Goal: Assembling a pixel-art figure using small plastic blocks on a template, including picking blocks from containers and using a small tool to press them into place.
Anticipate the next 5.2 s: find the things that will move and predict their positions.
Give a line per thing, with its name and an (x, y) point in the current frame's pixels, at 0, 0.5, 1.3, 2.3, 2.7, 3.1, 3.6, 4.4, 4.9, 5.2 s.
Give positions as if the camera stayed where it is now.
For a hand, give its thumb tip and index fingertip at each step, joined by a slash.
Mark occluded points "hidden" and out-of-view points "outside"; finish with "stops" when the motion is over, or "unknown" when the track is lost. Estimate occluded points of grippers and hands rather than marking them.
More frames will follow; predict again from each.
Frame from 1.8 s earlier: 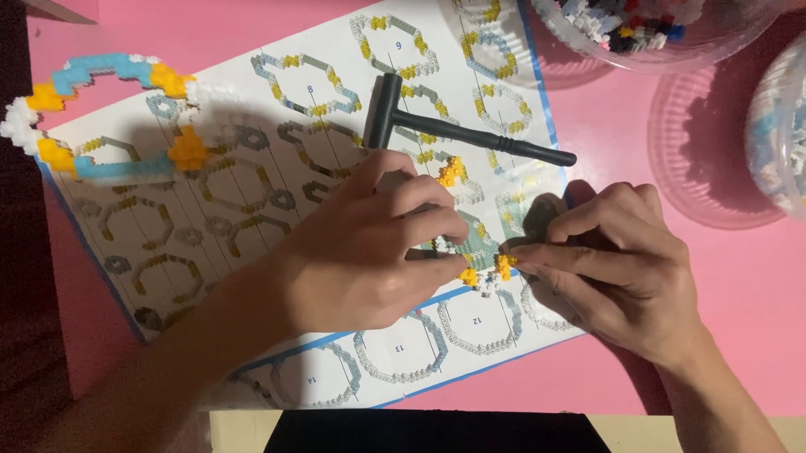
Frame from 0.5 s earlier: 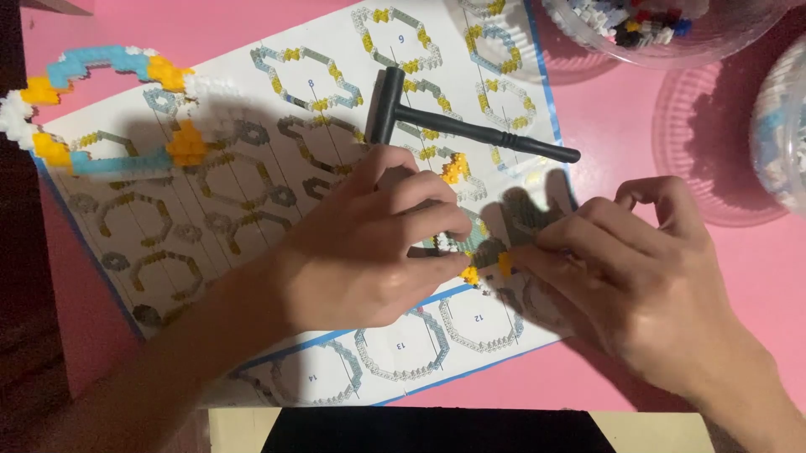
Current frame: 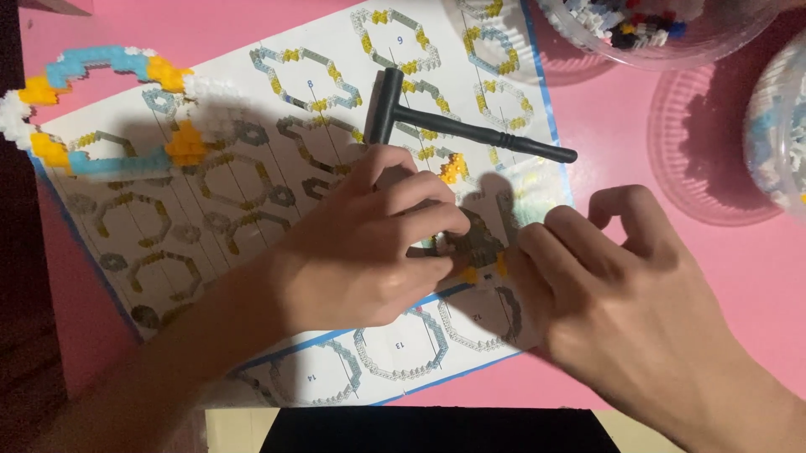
white and yellow block ring, partly built: (471, 262) (467, 263) (478, 263) (502, 257) (494, 264) (492, 268) (489, 274) stops
left hand: (443, 260)/(434, 267) (450, 261)/(450, 264) (459, 250)/(461, 269) (502, 295)/(457, 281) (488, 309)/(451, 277) (501, 319)/(445, 300) (479, 241)/(470, 225) (464, 229)/(463, 245) (478, 249)/(479, 235) (470, 230)/(461, 239)
right hand: (532, 229)/(542, 259) (507, 268)/(530, 260) (499, 305)/(513, 255) outside (591, 239)/(608, 238) (485, 242)/(493, 228) (494, 276)/(529, 242) (502, 264)/(511, 242) (497, 294)/(529, 245) (501, 272)/(514, 242)

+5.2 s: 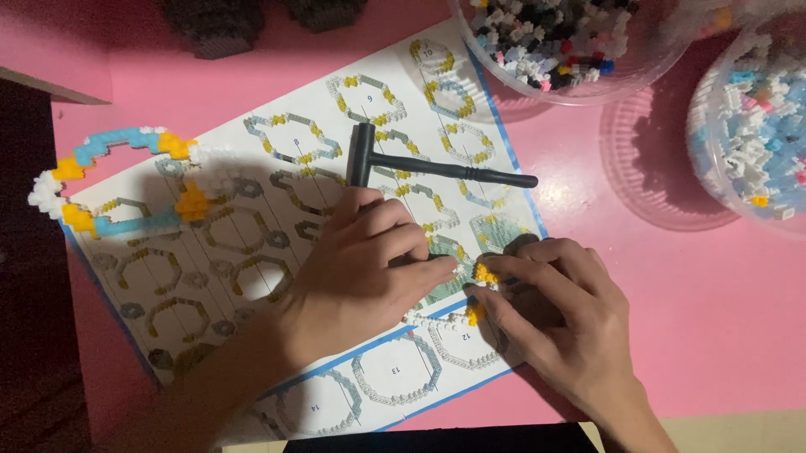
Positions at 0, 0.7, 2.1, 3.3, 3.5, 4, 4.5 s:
white and yellow block ring, partly built: (469, 302) (460, 310) (456, 310) (435, 325) (419, 334) stops
left hand: (447, 258)/(439, 267) (443, 263)/(453, 264) (449, 260)/(447, 267) (453, 264)/(439, 275) (445, 264)/(412, 292) (457, 273)/(444, 278) (454, 269)/(451, 271)
right hand: (479, 295)/(488, 266) (473, 294)/(478, 271) (477, 282)/(477, 263) (440, 315)/(468, 273) (421, 331)/(475, 283) (400, 339)/(470, 277) (423, 331)/(467, 281)

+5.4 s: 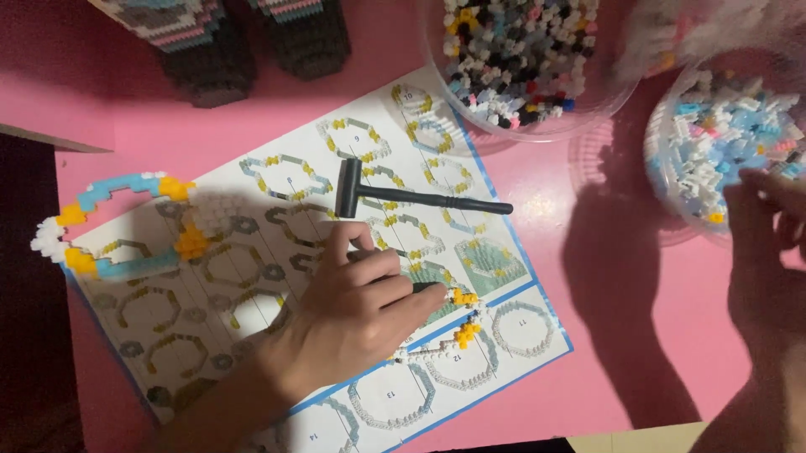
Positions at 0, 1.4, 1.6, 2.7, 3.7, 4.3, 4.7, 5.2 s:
small white block: hidden hidden hidden (504, 268) hidden hidden (470, 276) (469, 268)
left hand: (426, 280)/(432, 295) (421, 278)/(420, 297) (426, 280)/(420, 297) (429, 281)/(409, 304) (435, 288)/(424, 298) (463, 335)/(421, 336) (434, 312)/(422, 331) (440, 334)/(425, 316)
right hand: (732, 192)/(738, 180) (526, 56)/(548, 53) (534, 53)/(572, 55) (530, 284)/(552, 280) (462, 268)/(491, 270) (472, 284)/(487, 262) (480, 285)/(464, 263) (479, 282)/(465, 261)

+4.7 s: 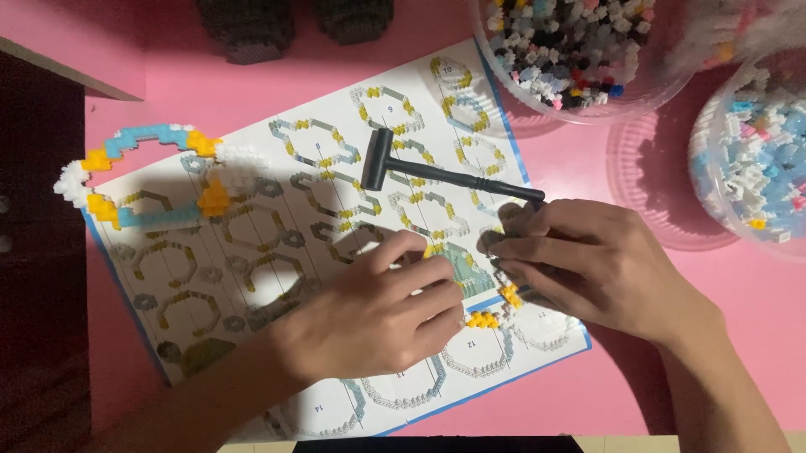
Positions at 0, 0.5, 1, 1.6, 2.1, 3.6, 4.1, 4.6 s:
white and yellow block ring, partly built: (481, 305) (475, 308) (473, 295) (464, 299) (464, 296) (460, 298) stops
small white block: (495, 262) (495, 253) (494, 252) (489, 270) (500, 272) (487, 284) (485, 284) hidden
left hand: (454, 296)/(439, 313) (458, 318)/(444, 299) (463, 318)/(453, 320) (469, 326)/(457, 297) (463, 324)/(447, 305) (464, 314)/(451, 306) (458, 306)/(453, 307) (451, 307)/(448, 315)
right hand: (505, 272)/(490, 247) (504, 269)/(492, 246) (505, 265)/(491, 247) (501, 282)/(492, 256) (514, 286)/(499, 261) (513, 288)/(496, 280) (505, 292)/(494, 276) (503, 275)/(516, 286)

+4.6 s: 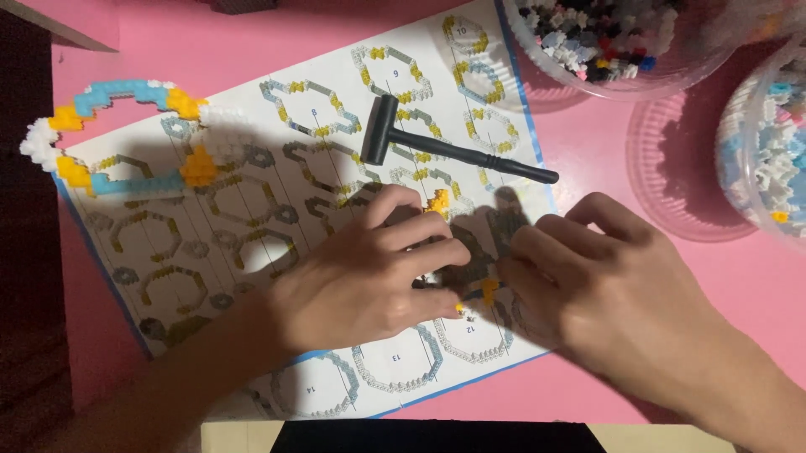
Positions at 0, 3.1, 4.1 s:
white and yellow block ring, partly built: (463, 287) (482, 278) (482, 278)
left hand: (454, 291)/(451, 299) (479, 285)/(447, 278) (478, 280)/(442, 280)
right hand: (511, 260)/(525, 271) outside (693, 198)/(799, 101)

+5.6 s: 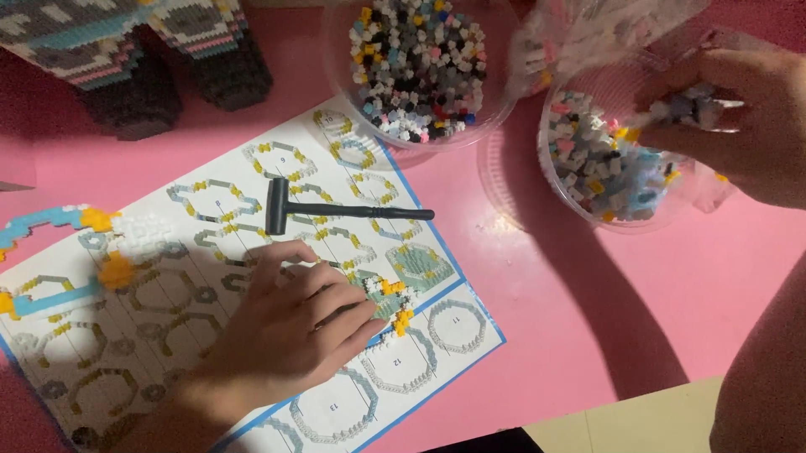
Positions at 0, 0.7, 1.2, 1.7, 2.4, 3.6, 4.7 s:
left hand: (384, 315)/(368, 313) (386, 317)/(373, 311) (388, 313)/(372, 306) (385, 303)/(370, 307) (382, 307)/(370, 307) (376, 300)/(368, 306) (376, 301)/(367, 306)
right hand: (641, 134)/(646, 101) (651, 197)/(656, 173) (652, 173)/(669, 158) (616, 120)/(615, 115) (655, 168)/(668, 156) (611, 175)/(643, 162) (625, 138)/(635, 136)

